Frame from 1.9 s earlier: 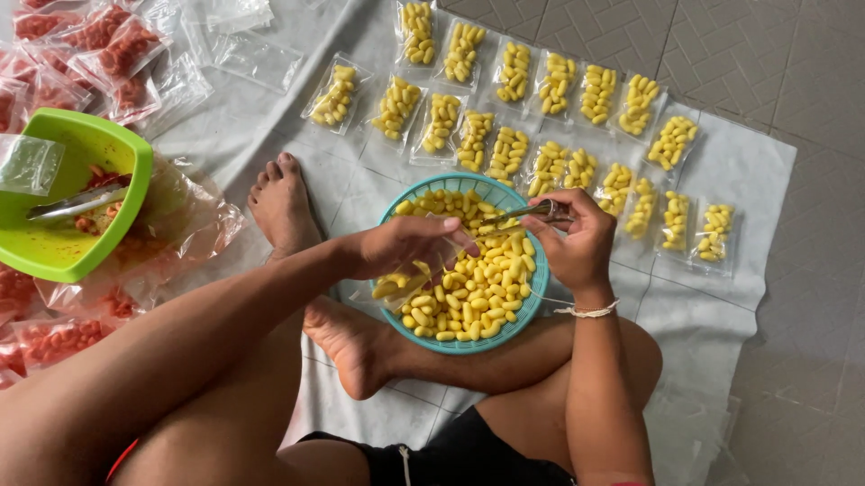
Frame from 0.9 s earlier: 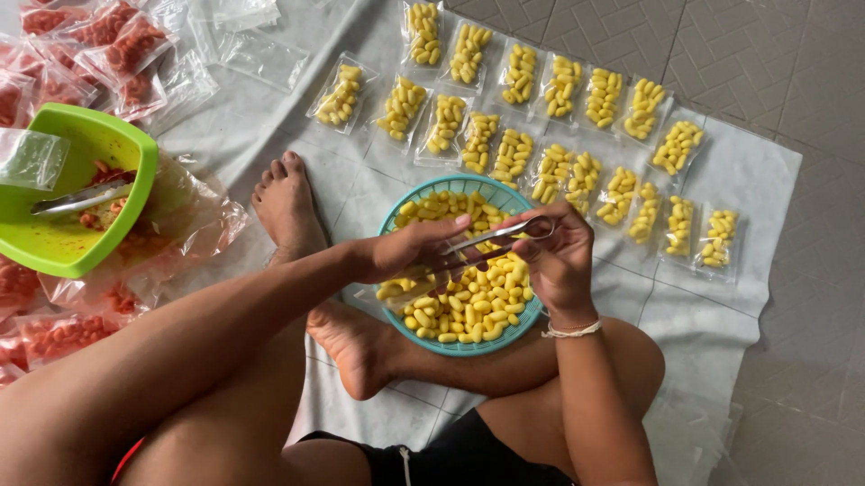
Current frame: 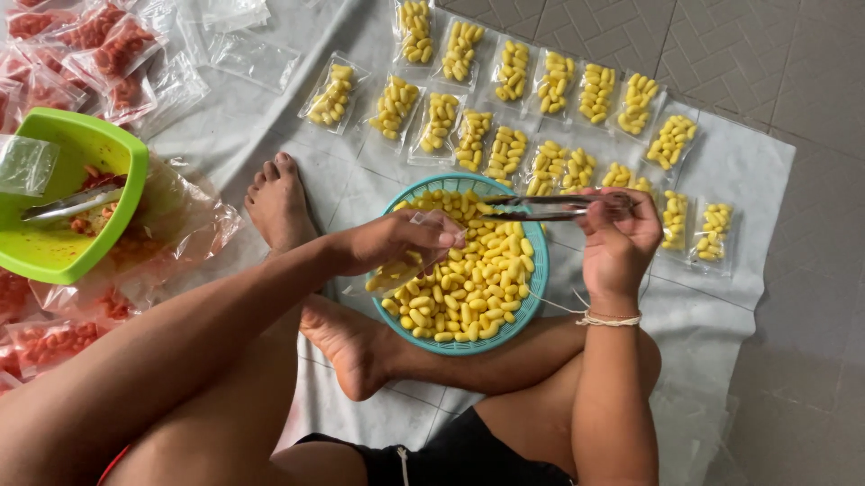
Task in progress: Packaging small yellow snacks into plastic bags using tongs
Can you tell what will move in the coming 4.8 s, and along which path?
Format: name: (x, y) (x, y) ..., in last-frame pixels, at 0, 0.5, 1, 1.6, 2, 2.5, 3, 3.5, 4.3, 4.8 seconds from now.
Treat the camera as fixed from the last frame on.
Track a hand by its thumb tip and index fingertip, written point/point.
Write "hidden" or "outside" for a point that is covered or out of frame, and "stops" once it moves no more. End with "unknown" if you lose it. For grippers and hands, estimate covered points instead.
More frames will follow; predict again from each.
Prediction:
metal tongs: (554, 207) (510, 219) (566, 200) (512, 231) (472, 249) (495, 242) (476, 260) (474, 257) (505, 226) (552, 207)
small clear plastic bag of yellow snacks: (408, 259) (403, 254) (407, 254) (401, 286) (405, 282) (403, 281) (406, 287) (407, 282) (402, 272) (401, 273)
left hand: (454, 237)/(459, 247) (448, 223)/(456, 226) (441, 211)/(461, 225) (459, 263)/(467, 274) (469, 262)/(471, 272) (455, 274)/(470, 277) (457, 281)/(476, 290) (457, 279)/(476, 284) (440, 266)/(465, 264) (442, 271)/(462, 267)
right hand: (599, 201)/(609, 194) (516, 216)/(536, 198) (620, 197)/(627, 190) (558, 219)/(564, 200) (498, 245)/(512, 218) (532, 234)/(545, 208) (501, 257)/(512, 227) (498, 255)/(512, 224) (502, 227)/(524, 204) (592, 199)/(605, 186)

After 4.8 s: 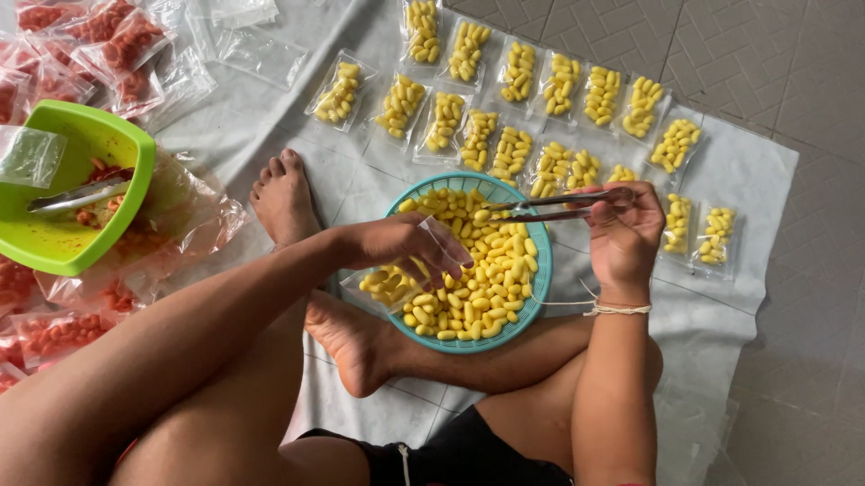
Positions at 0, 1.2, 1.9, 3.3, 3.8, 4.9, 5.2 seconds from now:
metal tongs: (557, 207) (475, 244) (557, 200) (559, 201) (523, 229) (498, 242) (514, 232)
small yellow snack: hidden hidden hidden (482, 204) (444, 248) hidden hidden
left hand: (447, 267)/(467, 265) (454, 275)/(473, 270) (438, 237)/(478, 240) (441, 241)/(466, 232) (451, 278)/(472, 261) (458, 285)/(479, 271) (457, 281)/(480, 272)
right hand: (597, 199)/(610, 187) (492, 247)/(510, 214) (603, 195)/(614, 188) (597, 199)/(613, 188) (568, 221)/(576, 199) (529, 241)/(542, 215) (561, 228)/(568, 206)

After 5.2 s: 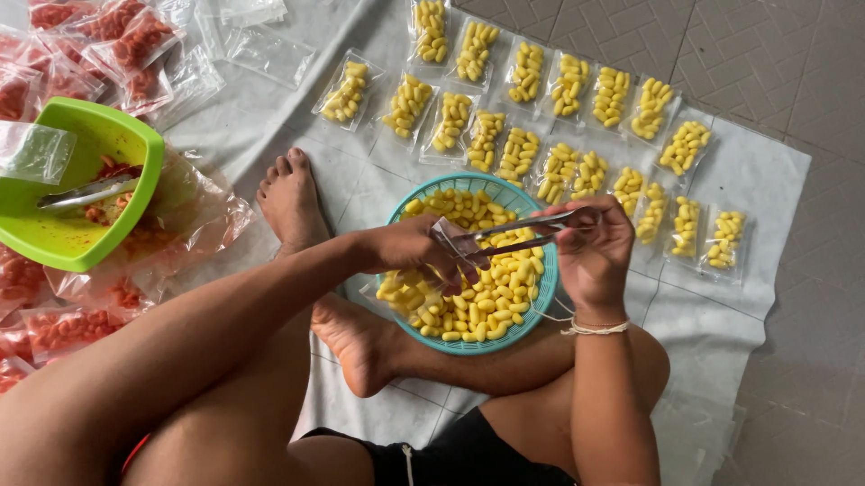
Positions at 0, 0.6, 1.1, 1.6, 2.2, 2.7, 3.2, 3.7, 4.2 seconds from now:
metal tongs: (520, 234) (543, 208) (577, 198) (547, 234) (485, 251) (491, 250) (553, 208) (531, 206) (530, 208)
small clear plastic bag of yellow snacks: (423, 271) (418, 274) (416, 273) (413, 276) stops
small yellow snack: hidden (494, 207) (499, 193) (458, 256) hidden hidden hidden hidden hidden
left hand: (462, 282)/(485, 273) (449, 289)/(474, 275) (450, 287)/(473, 269) (453, 287)/(473, 277) (453, 299)/(466, 296) (458, 296)/(469, 293) (447, 288)/(469, 279) stops
right hand: (567, 230)/(575, 208) (536, 209)/(564, 196) (623, 196)/(641, 190) (591, 231)/(602, 205) (504, 252)/(514, 219) (512, 249)/(525, 216) (579, 202)/(603, 188) (530, 202)/(555, 189) (518, 211)/(541, 196)

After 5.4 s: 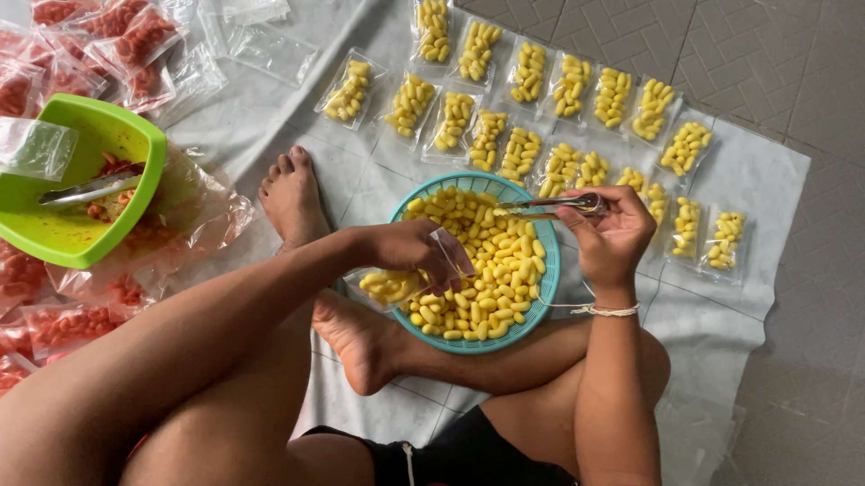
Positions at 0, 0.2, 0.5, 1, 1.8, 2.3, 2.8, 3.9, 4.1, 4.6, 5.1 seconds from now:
metal tongs: (551, 207) (564, 208) (555, 226) (496, 241) (527, 232) (541, 212) (540, 210) (534, 206) (549, 210) (558, 222) (508, 235)
small yellow snack: (501, 212) (494, 212) (476, 244) hidden hidden hidden hidden hidden hidden hidden hidden
small yellow snack: hidden hidden hidden hidden hidden hidden hidden hidden (496, 215) (474, 235) hidden
right hand: (557, 205)/(586, 190) (597, 206)/(620, 192) (604, 219)/(609, 200) (526, 241)/(541, 215) (577, 225)/(590, 205) (528, 213)/(553, 198) (530, 213)/(552, 197) (533, 206)/(558, 190) (547, 208)/(574, 193) (607, 216)/(617, 199) (541, 230)/(555, 207)

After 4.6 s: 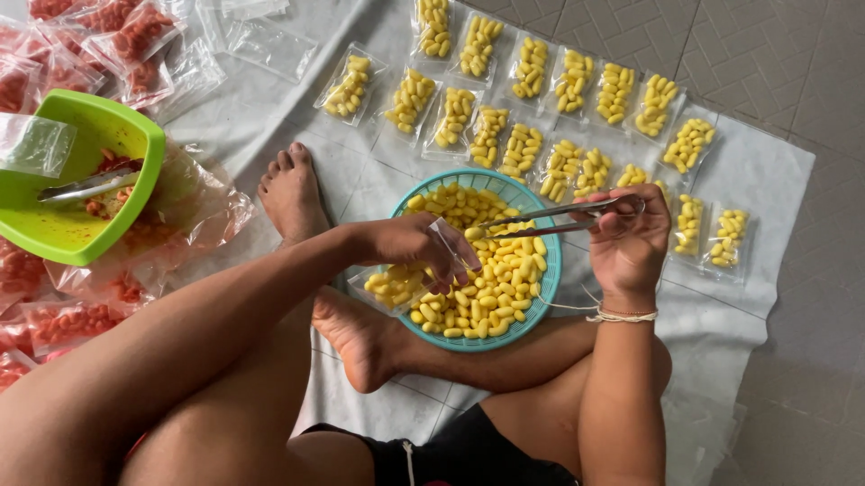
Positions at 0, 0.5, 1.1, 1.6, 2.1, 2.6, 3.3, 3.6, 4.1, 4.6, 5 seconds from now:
metal tongs: (560, 219) (509, 232) (515, 235) (551, 202) (538, 198) (536, 227) (520, 240) (522, 233) (564, 208) (517, 220) (549, 222)
small yellow snack: hidden hidden hidden hidden (484, 196) (462, 249) hidden hidden hidden hidden hidden
right hand: (608, 213)/(618, 196) (542, 227)/(556, 204) (549, 231)/(565, 206) (562, 202)/(594, 188) (536, 200)/(566, 187) (578, 220)/(587, 199) (553, 233)/(564, 208) (563, 228)/(577, 202) (606, 201)/(623, 190) (516, 219)/(539, 199) (596, 216)/(607, 198)

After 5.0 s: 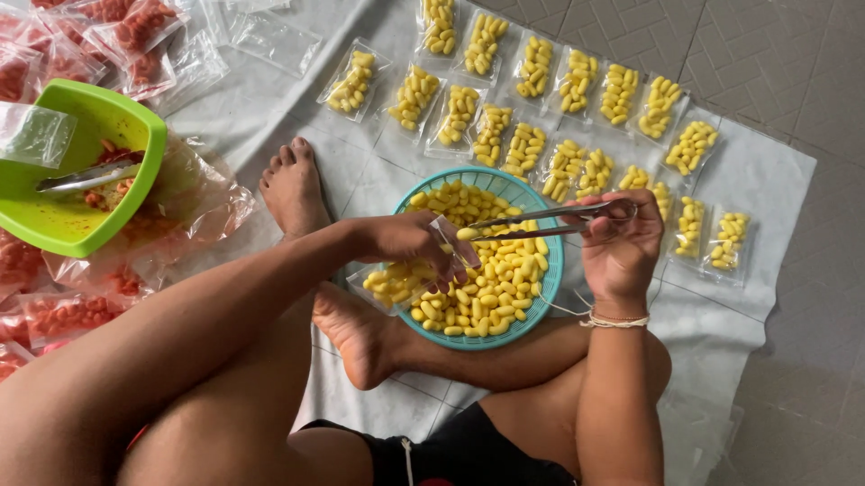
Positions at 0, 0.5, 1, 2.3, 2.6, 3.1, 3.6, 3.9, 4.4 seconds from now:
metal tongs: (551, 221) (523, 239) (569, 206) (551, 221) (544, 225) (562, 210) (532, 216) stops
small clear plastic bag of yellow snacks: (414, 267) (419, 271) (427, 264) (427, 263) (427, 264) (431, 259) (431, 251) stops
small yellow snack: hidden hidden hidden (475, 235) (465, 251) hidden hidden hidden hidden
left hand: (451, 279)/(474, 269) (457, 287)/(479, 279) (456, 269)/(487, 265) (454, 288)/(481, 262) (454, 292)/(482, 263) (476, 255)/(490, 248) (479, 228)/(483, 238) (482, 234)/(485, 239) (463, 267)/(480, 241)
right hand: (599, 216)/(610, 199) (564, 242)/(584, 212) (625, 207)/(632, 198) (605, 211)/(606, 198) (597, 210)/(600, 199) (602, 195)/(617, 193) (532, 209)/(555, 196) stops

